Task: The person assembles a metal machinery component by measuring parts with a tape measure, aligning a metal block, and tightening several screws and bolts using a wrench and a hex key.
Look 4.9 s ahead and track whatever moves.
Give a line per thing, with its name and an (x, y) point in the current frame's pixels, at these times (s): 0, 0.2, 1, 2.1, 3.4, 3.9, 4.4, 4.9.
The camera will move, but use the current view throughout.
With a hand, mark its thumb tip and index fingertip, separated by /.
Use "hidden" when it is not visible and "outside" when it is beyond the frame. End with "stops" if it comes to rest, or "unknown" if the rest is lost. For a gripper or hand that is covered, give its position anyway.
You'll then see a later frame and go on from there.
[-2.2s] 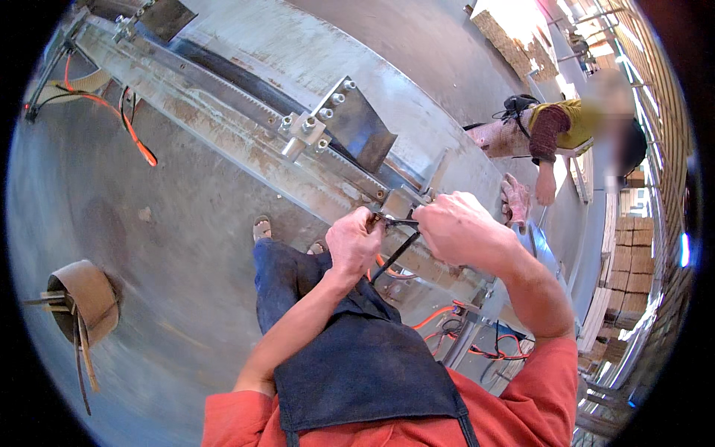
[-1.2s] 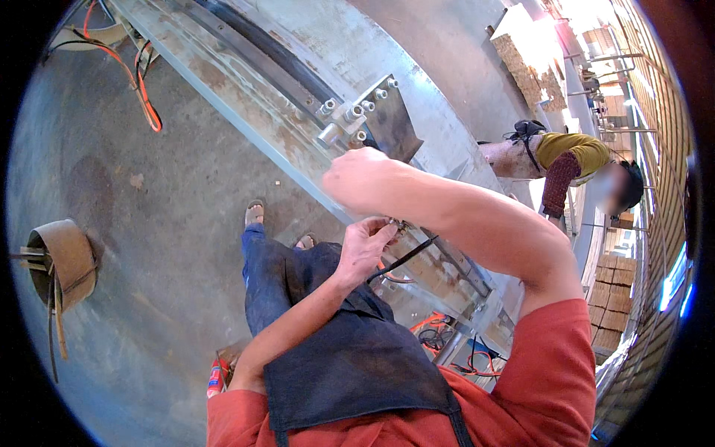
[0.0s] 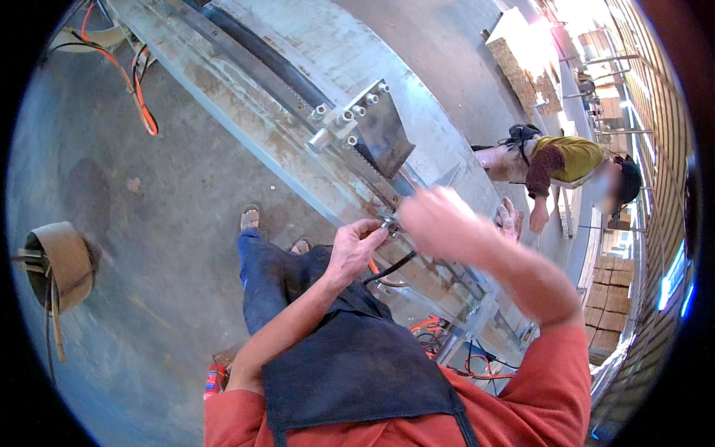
small silver wrench: (397, 226) (409, 239) (410, 242) hidden (420, 362) (408, 361) (421, 365) (409, 370)
long thin hex key: hidden hidden hidden hidden hidden hidden (533, 361) (554, 368)
left hand: (384, 229)/(388, 227) (385, 229)/(388, 226) (386, 230)/(388, 228) (381, 280)/(378, 259) (416, 372)/(409, 374) (407, 370)/(403, 362) (416, 369)/(411, 369) (408, 371)/(407, 362)
right hand: (416, 230)/(417, 224) (426, 261)/(431, 260) (430, 267)/(436, 264) (393, 269)/(395, 268) (397, 411)/(393, 407) (481, 380)/(474, 378) (529, 360)/(526, 359) (546, 366)/(542, 366)

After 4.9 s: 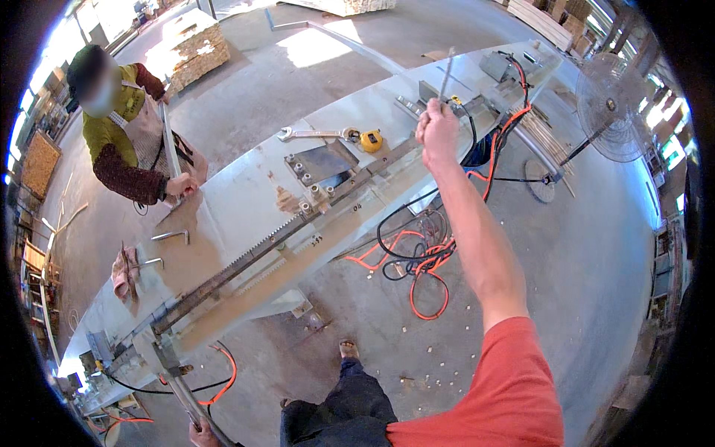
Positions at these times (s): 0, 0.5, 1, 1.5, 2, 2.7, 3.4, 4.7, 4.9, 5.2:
small silver wrench: (194, 421) (198, 415) (170, 419) (149, 424) (88, 377) (93, 380) (97, 383) (101, 380) (97, 382) (102, 379)
long thin hex key: (446, 78) (254, 226) (195, 369) (137, 416) (120, 377) hidden hidden hidden hidden hidden
left hand: (207, 420)/(199, 414) (205, 413)/(206, 419) (178, 430)/(178, 425) (150, 426)/(147, 419) (120, 381)/(124, 377) (120, 376)/(123, 373) (120, 376)/(122, 372) stops
right hand: (433, 105)/(427, 118) (273, 236)/(281, 231) (177, 361)/(177, 343) (137, 419)/(135, 409) (89, 378)/(88, 374) (107, 385)/(107, 383) (94, 378)/(92, 378) (96, 374)/(96, 373) (93, 377)/(91, 377) (100, 378)/(100, 375)

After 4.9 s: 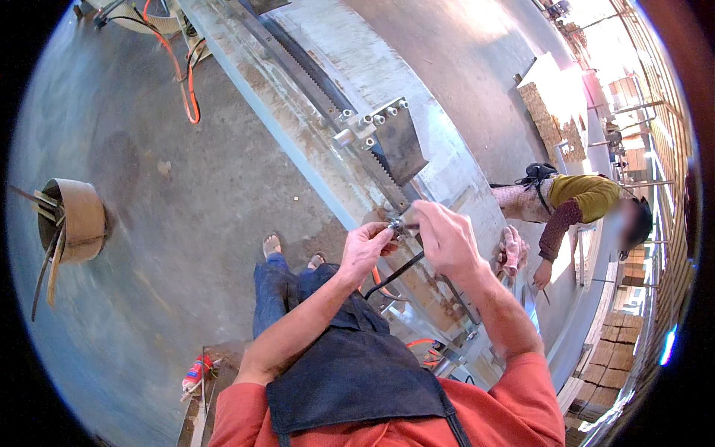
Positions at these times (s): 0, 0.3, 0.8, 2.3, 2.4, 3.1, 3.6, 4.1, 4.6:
small silver wrench: (411, 226) (411, 230) (411, 236) (410, 252) (412, 251) (394, 216) (411, 230) (412, 226) (417, 231)
right hand: (424, 221)/(419, 206) (382, 187)/(374, 170) (437, 248)/(431, 247) (433, 271)/(430, 262) (435, 268)/(434, 258) (393, 186)/(390, 177) (433, 229)/(431, 217) (433, 235)/(427, 250) (447, 255)/(440, 271)

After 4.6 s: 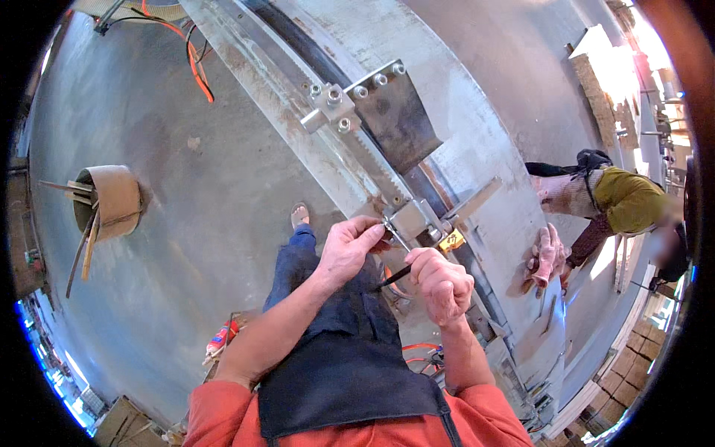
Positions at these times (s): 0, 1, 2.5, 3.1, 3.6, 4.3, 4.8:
small silver wrench: (400, 239) (369, 224) (392, 215) (421, 270) (390, 245) (419, 252) (420, 253)
left hand: (378, 226)/(386, 227) (396, 238)/(402, 238) (398, 238)/(401, 234) (391, 238)/(398, 232) (391, 232)/(400, 231) stops
right hand: (433, 279)/(426, 293) (352, 177)/(370, 199) (374, 210)/(380, 205) (445, 296)/(439, 284) (411, 252)/(393, 236) (432, 284)/(431, 268) (438, 273)/(441, 262)

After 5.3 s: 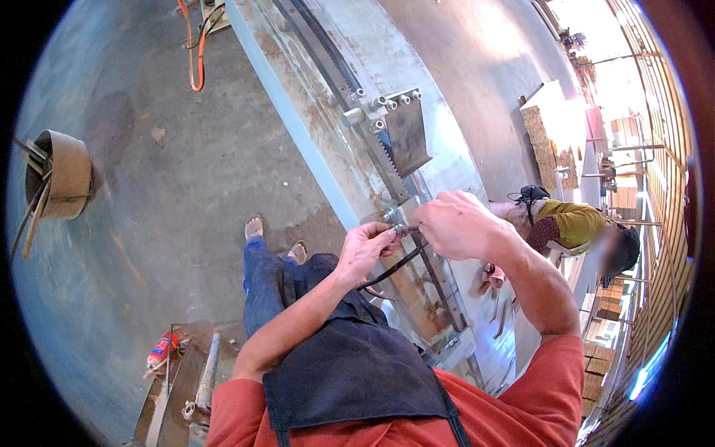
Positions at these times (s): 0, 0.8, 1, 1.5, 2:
small silver wrench: (411, 229) (419, 251) (416, 270) (418, 230) (417, 246)
right hand: (430, 226)/(434, 227) (431, 275)/(440, 279) (425, 294)/(434, 300) (438, 234)/(445, 237) (432, 271)/(433, 270)

